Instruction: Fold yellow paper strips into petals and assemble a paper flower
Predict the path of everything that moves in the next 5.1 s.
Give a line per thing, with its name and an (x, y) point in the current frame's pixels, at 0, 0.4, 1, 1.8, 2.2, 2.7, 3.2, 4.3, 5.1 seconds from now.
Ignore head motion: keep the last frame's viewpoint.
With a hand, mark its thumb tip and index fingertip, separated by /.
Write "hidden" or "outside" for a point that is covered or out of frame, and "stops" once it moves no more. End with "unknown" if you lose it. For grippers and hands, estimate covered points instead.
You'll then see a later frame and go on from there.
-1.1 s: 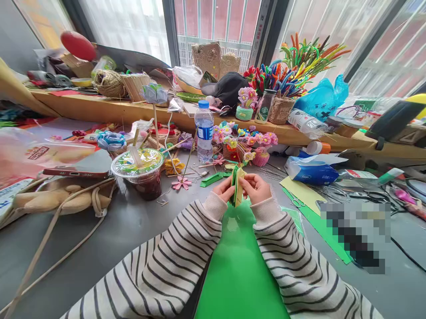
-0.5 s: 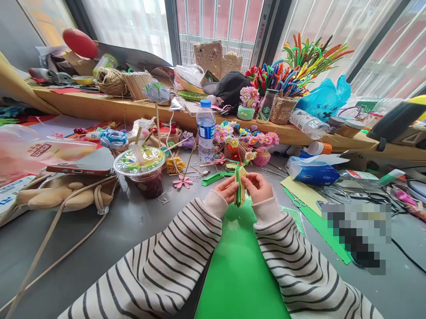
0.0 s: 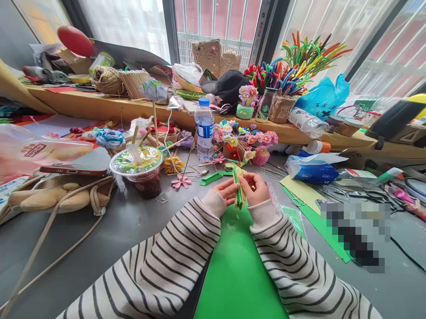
stack of folded yellow and green paper strips: (238, 187) (236, 186) (236, 186) (239, 182) (239, 182) (241, 178) (242, 179) (244, 181) (245, 188)
left hand: (240, 186)/(239, 177) (239, 187)/(240, 177) (241, 188)/(242, 176) (242, 190)/(241, 175) (246, 190)/(242, 174) (246, 189)/(243, 173) (246, 189)/(245, 177) (248, 189)/(244, 194) (247, 189)/(251, 198)
right hand: (240, 177)/(242, 177) (241, 178)/(244, 179) (239, 180)/(243, 183) (239, 180)/(238, 184) (241, 179)/(242, 190) (240, 179)/(246, 165) (241, 179)/(242, 167) (243, 178)/(243, 183) (245, 181)/(242, 184)

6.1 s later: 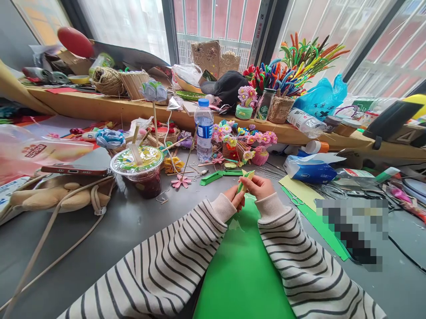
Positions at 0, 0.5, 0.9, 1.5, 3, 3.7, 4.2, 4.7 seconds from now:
stack of folded yellow and green paper strips: (244, 183) (243, 182) (244, 180) (244, 181) (226, 171) (226, 173) (225, 169) (229, 171)
thin metal wire: hidden hidden hidden hidden hidden hidden (267, 143) (299, 160)
left hand: (250, 192)/(245, 198) (249, 188)/(247, 195) (241, 187)/(243, 184) (240, 186)/(242, 190) (221, 174)/(221, 183) (221, 178)/(222, 186) (220, 174)/(218, 183) (227, 175)/(226, 184)
right hand: (242, 179)/(239, 182) (243, 177)/(240, 183) (245, 175)/(240, 179) (246, 177)/(241, 179) (277, 166)/(274, 169) (266, 172)/(267, 170) (273, 139)/(270, 138) (308, 154)/(307, 154)

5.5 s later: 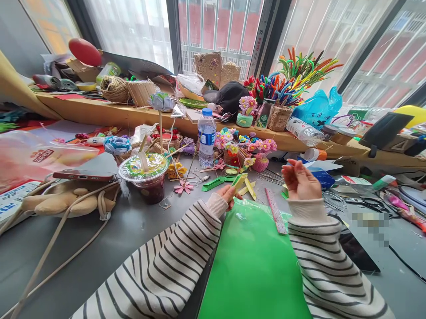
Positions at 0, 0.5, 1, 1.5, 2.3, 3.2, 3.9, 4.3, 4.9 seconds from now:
stack of folded yellow and green paper strips: (238, 183) (236, 180) (234, 178) (237, 179) (237, 180) (236, 182) (239, 191) stops
thin metal wire: (286, 167) (237, 191) (241, 189) (241, 187) (238, 190) (234, 191) hidden hidden hidden
right hand: (296, 162)/(288, 162) (239, 191)/(236, 195) (244, 189)/(242, 192) (244, 187)/(241, 194) (240, 190)/(241, 203) (237, 191)/(235, 203) (240, 201)/(234, 182) (238, 203)/(231, 190) (239, 203)/(236, 191)

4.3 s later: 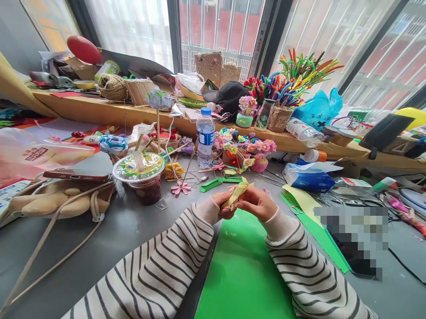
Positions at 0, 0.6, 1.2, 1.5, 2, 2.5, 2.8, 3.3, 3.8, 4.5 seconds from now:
stack of folded yellow and green paper strips: (237, 192) (238, 191) (239, 190) (239, 188) (241, 185) (241, 186) (242, 187) (244, 183) (221, 181) (237, 187)
left hand: (234, 187)/(233, 207) (235, 184)/(233, 208) (234, 182)/(232, 205) (233, 182)/(234, 204) (235, 185)/(230, 203) (236, 185)/(233, 203) (237, 186)/(239, 198) (239, 195)/(242, 185) (221, 183)/(227, 184) (231, 193)/(243, 192)
right hand: (236, 205)/(229, 192) (237, 205)/(235, 193) (236, 199)/(238, 194) (236, 196)/(238, 194) (235, 195)/(238, 194) (235, 196)/(239, 197) (236, 196)/(240, 197) (238, 190)/(242, 194) (262, 187)/(262, 173) (244, 193)/(238, 184)

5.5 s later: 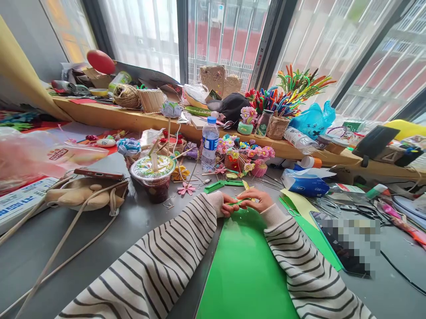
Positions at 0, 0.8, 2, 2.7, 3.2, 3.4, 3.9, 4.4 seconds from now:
stack of folded yellow and green paper strips: (240, 203) (238, 207) (236, 181) (235, 183) (236, 181) (234, 180) (234, 182) (240, 190)
left hand: (238, 202)/(243, 206) (240, 208)/(244, 212) (235, 186)/(238, 189) (237, 187)/(236, 187) (237, 187)/(235, 185) (236, 185)/(236, 185) (236, 185)/(236, 187) (239, 191)/(243, 191)
right hand: (241, 203)/(237, 200) (238, 205)/(236, 205) (244, 189)/(244, 190) (243, 190)/(242, 193) (246, 188)/(244, 190) (243, 188)/(242, 190) (242, 190)/(241, 188) (246, 189)/(243, 185)

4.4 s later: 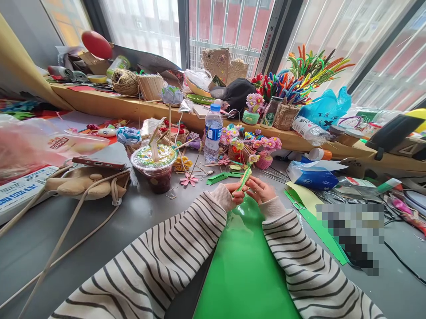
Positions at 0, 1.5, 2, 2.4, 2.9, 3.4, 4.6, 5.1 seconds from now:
left hand: (242, 183)/(246, 183) (243, 188)/(247, 189) (244, 190)/(246, 191) (244, 190)/(247, 192) (243, 189)/(244, 191) (244, 193)/(244, 194) (243, 189)/(243, 192) (240, 184)/(243, 186)
right hand: (250, 181)/(246, 177) (246, 183)/(241, 187) (246, 183)/(243, 187) (246, 182)/(249, 191) (245, 183)/(247, 191) (245, 192)/(242, 185) (244, 185)/(244, 177) (242, 182)/(239, 183)

